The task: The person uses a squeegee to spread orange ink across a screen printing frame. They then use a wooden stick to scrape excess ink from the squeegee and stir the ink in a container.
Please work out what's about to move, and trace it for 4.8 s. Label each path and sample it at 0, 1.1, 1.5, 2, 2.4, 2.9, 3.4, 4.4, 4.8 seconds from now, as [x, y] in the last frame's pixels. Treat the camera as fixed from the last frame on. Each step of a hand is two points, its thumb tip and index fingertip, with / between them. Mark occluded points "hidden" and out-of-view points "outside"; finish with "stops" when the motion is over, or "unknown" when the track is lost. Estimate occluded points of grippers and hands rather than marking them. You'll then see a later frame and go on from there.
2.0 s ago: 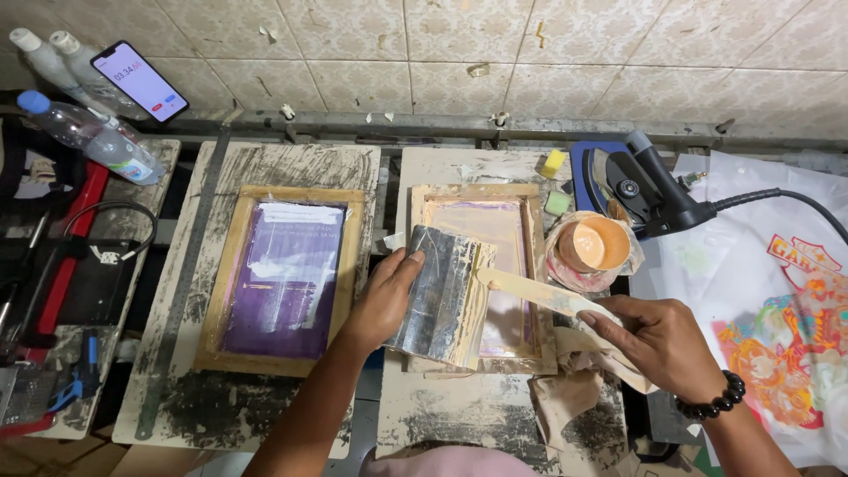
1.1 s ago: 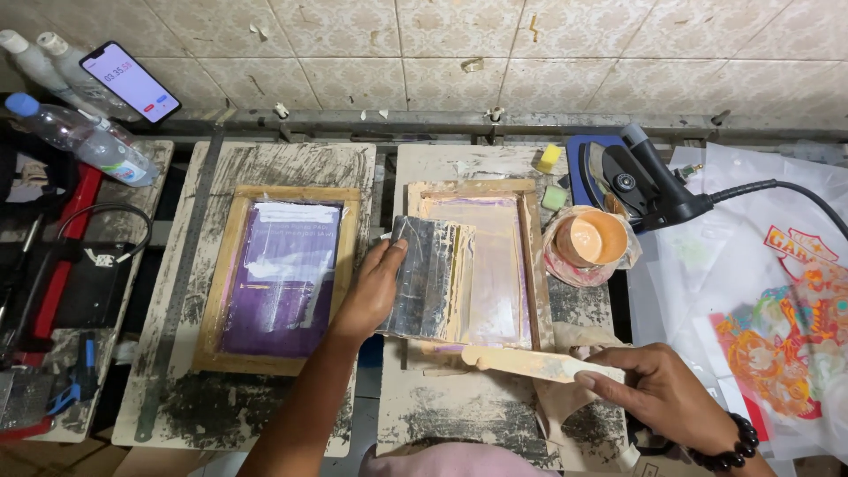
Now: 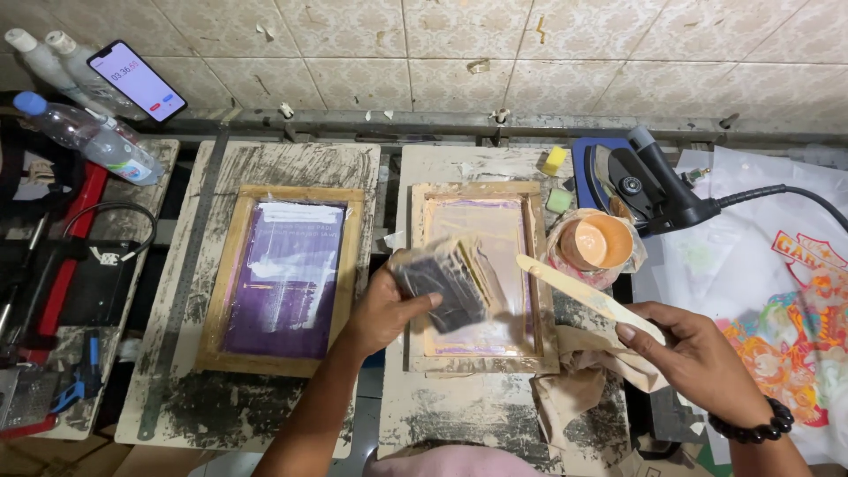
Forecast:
metal-handled squeegee: [448, 282] [444, 279] [455, 288] [464, 306] [456, 307] [471, 328] [463, 316] [470, 335] [460, 334]
cream ink spatula stick: [590, 298] [573, 352] [577, 332] [588, 308] [579, 303] [594, 273] [590, 346] [604, 278] [601, 255]
left hand: [439, 299]/[437, 267] [435, 302]/[426, 305] [437, 311]/[434, 315] [452, 344]/[440, 343] [443, 343]/[434, 344] [453, 369]/[446, 360] [445, 375]/[440, 355] [427, 409]/[445, 371] [430, 392]/[430, 368]
right hand: [623, 331]/[610, 322] [611, 367]/[589, 369] [618, 350]/[592, 347] [629, 329]/[608, 322] [617, 319]/[599, 310] [625, 291]/[610, 282] [635, 360]/[610, 363] [643, 299]/[626, 290] [631, 285]/[628, 269]

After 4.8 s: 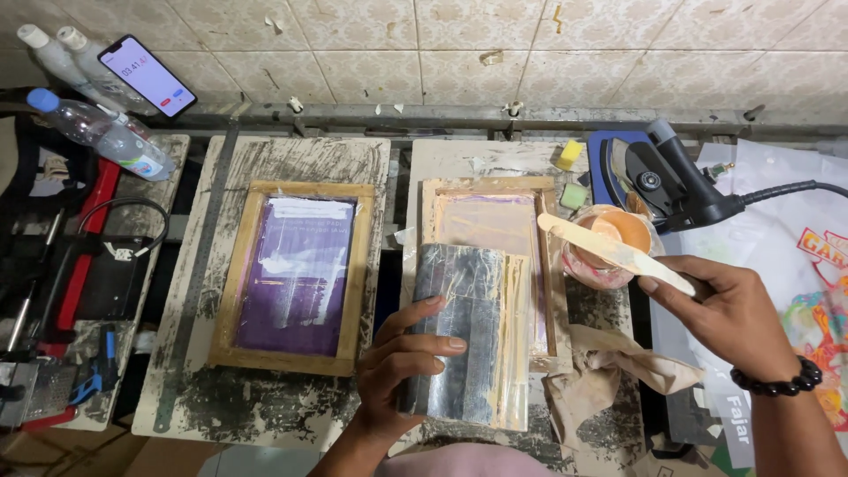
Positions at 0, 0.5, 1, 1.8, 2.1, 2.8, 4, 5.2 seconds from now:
metal-handled squeegee: [470, 337] [411, 313] [402, 318] [405, 318] [406, 318] [410, 322] [458, 329] [472, 321]
cream ink spatula stick: [616, 253] [537, 263] [504, 265] [507, 283] [528, 267] [515, 268] [615, 254] [621, 265]
left hand: [439, 396]/[439, 371] [382, 333]/[383, 338] [366, 340]/[372, 341] [370, 333]/[378, 337] [397, 353]/[380, 338] [375, 337]/[380, 342] [442, 333]/[428, 322] [476, 321]/[459, 313]
right hand: [647, 285]/[645, 268] [553, 292]/[554, 273] [520, 304]/[515, 270] [527, 316]/[521, 292] [535, 289]/[537, 270] [513, 314]/[521, 274] [620, 284]/[620, 270] [510, 359]/[481, 321]

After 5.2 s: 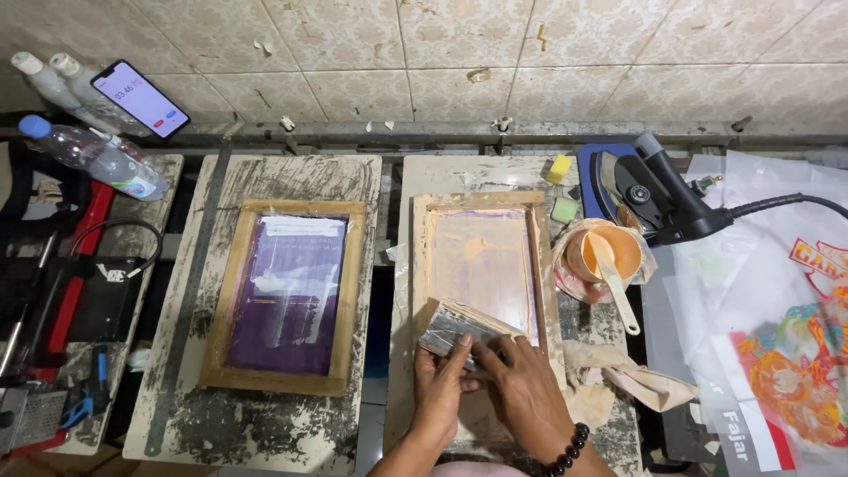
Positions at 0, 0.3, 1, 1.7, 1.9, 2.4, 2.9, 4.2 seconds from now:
metal-handled squeegee: [466, 337] [471, 338] [479, 361] [476, 371] stops
cream ink spatula stick: [613, 282] [613, 282] [613, 282] [614, 281] [626, 275] [731, 298] [684, 354] [607, 363]
cup of orange ink: [606, 256] [606, 256] [606, 256] [601, 253] [608, 250] [627, 247] [558, 298] [549, 306]
left hand: [469, 339]/[452, 330] [468, 340]/[435, 328] [507, 347]/[481, 360] [595, 290]/[583, 228] [607, 283]/[593, 226] [619, 290]/[604, 205] [553, 341]/[546, 254] [539, 345]/[536, 265]
right hand: [504, 377]/[474, 339] [498, 362]/[479, 329] [507, 379]/[507, 371] [597, 301]/[625, 288] [623, 294]/[628, 287] [775, 329]/[770, 302] [700, 375]/[686, 349] [617, 408]/[601, 366]

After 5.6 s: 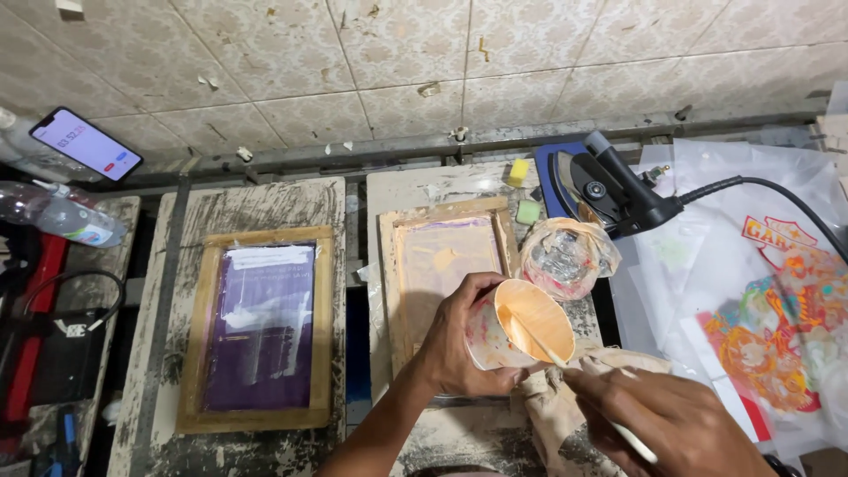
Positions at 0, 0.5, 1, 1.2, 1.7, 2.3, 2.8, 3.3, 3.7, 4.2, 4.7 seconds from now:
cream ink spatula stick: [576, 380] [598, 374] [591, 389] [585, 384] [608, 389] [592, 390] [579, 402] [604, 395] [581, 403] [668, 377] [620, 369]
cup of orange ink: [519, 325] [519, 329] [517, 328] [522, 332] [517, 335] [514, 337] [515, 348] [517, 352] [517, 354] [506, 344] [513, 347]
left hand: [517, 368]/[506, 286] [519, 371]/[505, 289] [511, 372]/[504, 289] [522, 374]/[507, 292] [512, 379]/[503, 297] [498, 377]/[500, 297] [493, 384]/[505, 302] [491, 389]/[511, 308] [490, 393]/[514, 312] [502, 400]/[484, 298] [508, 395]/[500, 298]
right hand: [591, 424]/[570, 377] [614, 419]/[592, 373] [613, 431]/[588, 385] [602, 432]/[573, 379] [645, 415]/[609, 379] [622, 414]/[599, 394] [606, 452]/[576, 406] [639, 435]/[606, 396] [619, 450]/[593, 420] [717, 381]/[701, 370] [616, 373]/[622, 390]

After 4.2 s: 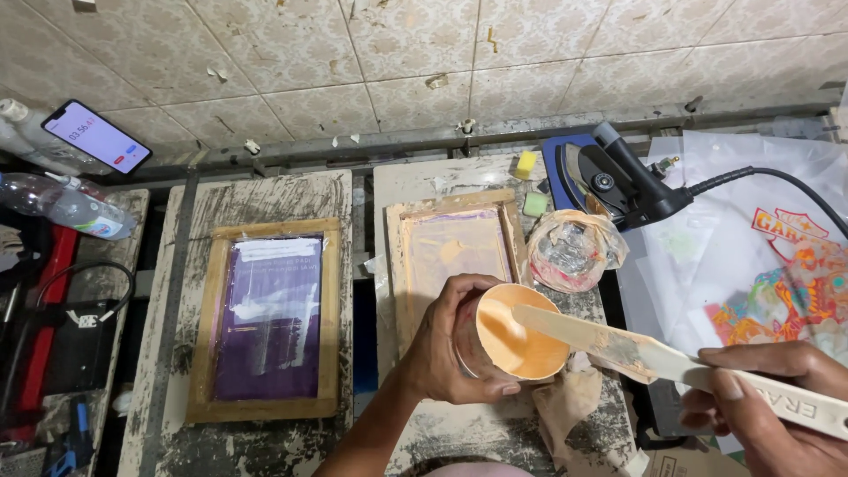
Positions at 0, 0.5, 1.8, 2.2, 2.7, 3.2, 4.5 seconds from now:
cream ink spatula stick: [676, 367] [627, 358] [610, 358] [609, 359] [589, 362] [589, 400] [566, 357]
cup of orange ink: [513, 334] [520, 337] [529, 378] [523, 389] [513, 405] [510, 435] [497, 341]
left hand: [508, 389]/[491, 288] [515, 385]/[507, 289] [506, 420]/[530, 325] [488, 418]/[530, 340] [473, 423]/[534, 360] [457, 430]/[546, 385] [509, 393]/[487, 294]
right hand: [725, 371]/[709, 361] [623, 362]/[629, 379] [604, 358]/[608, 363] [601, 355]/[641, 380] [578, 361]/[602, 375] [569, 415]/[594, 415] [574, 349]/[566, 362]

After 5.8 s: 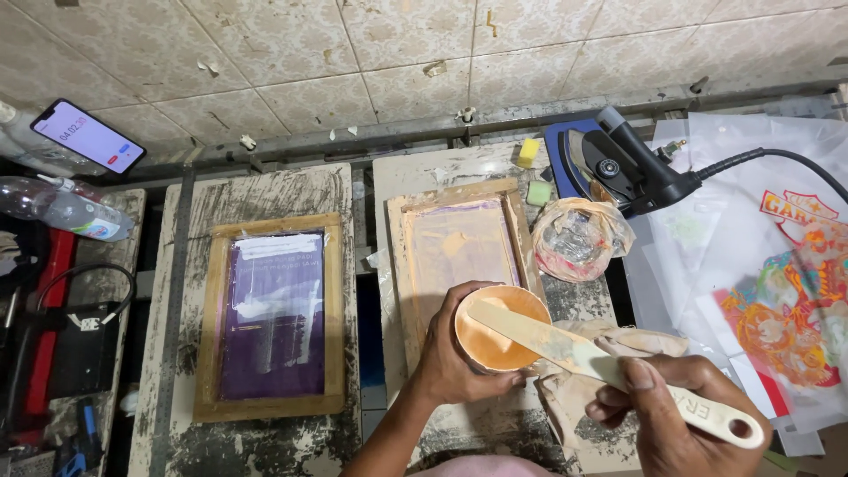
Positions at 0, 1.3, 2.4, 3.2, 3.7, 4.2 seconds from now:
cream ink spatula stick: [610, 370] [584, 370] [638, 382] [594, 370] [561, 363] [586, 364]
cup of orange ink: [502, 330] [501, 338] [508, 351] [506, 343] [505, 337] [503, 336]
left hand: [514, 371]/[485, 289] [515, 386]/[489, 292] [520, 401]/[499, 307] [515, 389]/[493, 301] [513, 377]/[490, 294] [508, 371]/[488, 297]
right hand: [635, 361]/[629, 379] [596, 359]/[591, 377] [663, 366]/[657, 396] [608, 358]/[602, 374] [571, 353]/[569, 377] [606, 354]/[601, 380]

